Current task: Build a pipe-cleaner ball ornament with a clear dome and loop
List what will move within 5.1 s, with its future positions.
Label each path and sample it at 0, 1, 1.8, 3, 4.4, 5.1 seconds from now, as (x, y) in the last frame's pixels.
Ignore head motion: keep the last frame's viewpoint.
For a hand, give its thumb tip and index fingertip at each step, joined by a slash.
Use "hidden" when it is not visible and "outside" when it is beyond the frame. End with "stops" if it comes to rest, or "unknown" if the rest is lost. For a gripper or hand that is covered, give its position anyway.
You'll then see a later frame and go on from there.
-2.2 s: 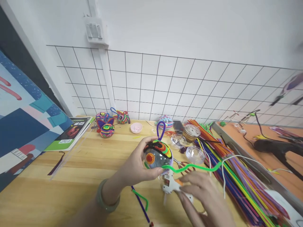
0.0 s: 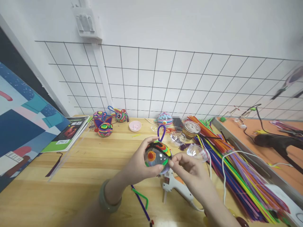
long green pipe cleaner: (166, 163) (163, 158) (163, 159) (164, 159) (162, 162) (160, 160)
left hand: (163, 168)/(158, 140) (158, 148)/(157, 140) (163, 164)/(157, 139) (162, 163)/(156, 137) (161, 163)/(158, 142) (157, 162)/(156, 141)
right hand: (168, 161)/(171, 168) (164, 155)/(169, 163) (164, 157)/(168, 164) (163, 158)/(168, 165) (161, 160)/(167, 166) (160, 158)/(165, 167)

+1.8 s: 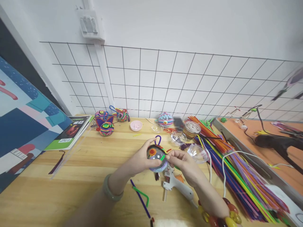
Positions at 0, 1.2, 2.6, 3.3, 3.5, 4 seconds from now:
colorful pipe-cleaner ball ornament with purple loop: (157, 158) (157, 157) (156, 158) (154, 158) (152, 156) (150, 154)
left hand: (163, 162)/(158, 139) (163, 161)/(157, 136) (162, 161)/(159, 141) (158, 161)/(157, 140) (155, 158)/(154, 137) (154, 155)/(151, 135)
right hand: (164, 155)/(169, 163) (164, 156)/(168, 163) (162, 159)/(167, 164) (161, 156)/(166, 166) (162, 156)/(162, 164) (164, 160)/(160, 160)

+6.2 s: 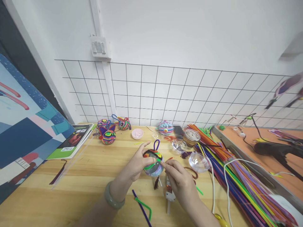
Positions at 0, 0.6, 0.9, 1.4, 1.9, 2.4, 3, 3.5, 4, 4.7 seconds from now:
long green pipe cleaner: (159, 161) (160, 163) (161, 164) (162, 163) (162, 161) (161, 160) (159, 168) stops
left hand: (156, 160)/(151, 143) (159, 162)/(152, 140) (159, 163)/(152, 140) (160, 163)/(151, 138) (159, 161)/(150, 138) (161, 158)/(150, 139) (163, 160)/(152, 142) stops
right hand: (169, 169)/(160, 164) (174, 175)/(161, 165) (174, 176)/(161, 166) (175, 176)/(162, 165) (173, 174)/(161, 164) (162, 175)/(164, 162) stops

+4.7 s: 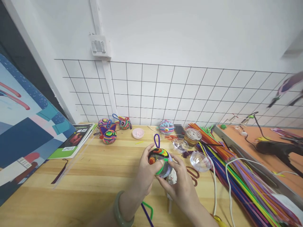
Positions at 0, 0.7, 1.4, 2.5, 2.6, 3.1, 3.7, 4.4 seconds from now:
colorful pipe-cleaner ball ornament with purple loop: (160, 163) (160, 163) (162, 164) (170, 166) (176, 163) (180, 160) (165, 171) (162, 173)
long green pipe cleaner: (161, 168) (163, 169) (164, 169) (179, 173) (189, 185) (187, 186) (169, 177) (165, 178)
left hand: (165, 160)/(155, 145) (166, 160)/(157, 146) (166, 159)/(160, 146) (141, 140)/(142, 148) (131, 135)/(133, 146) (153, 148)/(148, 143) (167, 166)/(156, 141) (166, 173)/(160, 146)
right hand: (162, 173)/(167, 162) (162, 174)/(168, 163) (164, 175)/(169, 162) (172, 178)/(181, 161) (180, 175)/(184, 159) (189, 170)/(186, 157) (172, 184)/(173, 170) (169, 186)/(168, 172)

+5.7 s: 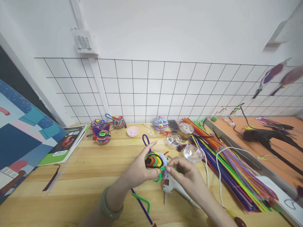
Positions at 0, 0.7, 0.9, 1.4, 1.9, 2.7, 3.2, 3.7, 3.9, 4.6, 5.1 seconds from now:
colorful pipe-cleaner ball ornament with purple loop: (155, 165) (156, 165) (157, 165) (158, 166) (156, 165) (151, 153) (150, 150) (150, 150) (150, 150) (150, 149) (153, 152)
long green pipe cleaner: (162, 170) (160, 177) (162, 175) (162, 175) (166, 167) (165, 163) (153, 177) (113, 140) (119, 132) (120, 134) (140, 134)
left hand: (161, 172)/(156, 143) (162, 170)/(159, 146) (164, 166)/(160, 146) (166, 165)/(161, 147) (162, 168)/(159, 147) (157, 158)/(149, 140) (154, 153)/(142, 136) (141, 142)/(144, 136) (140, 142)/(144, 136) (136, 142)/(146, 136) (145, 145)/(148, 139)
right hand: (166, 167)/(168, 171) (166, 167)/(167, 171) (167, 165)/(169, 170) (167, 165)/(169, 168) (169, 166)/(167, 169) (169, 171)/(165, 169) (157, 193)/(147, 172) (185, 166)/(180, 164) (183, 168)/(179, 165) (184, 188)/(175, 178) (190, 186)/(180, 182)

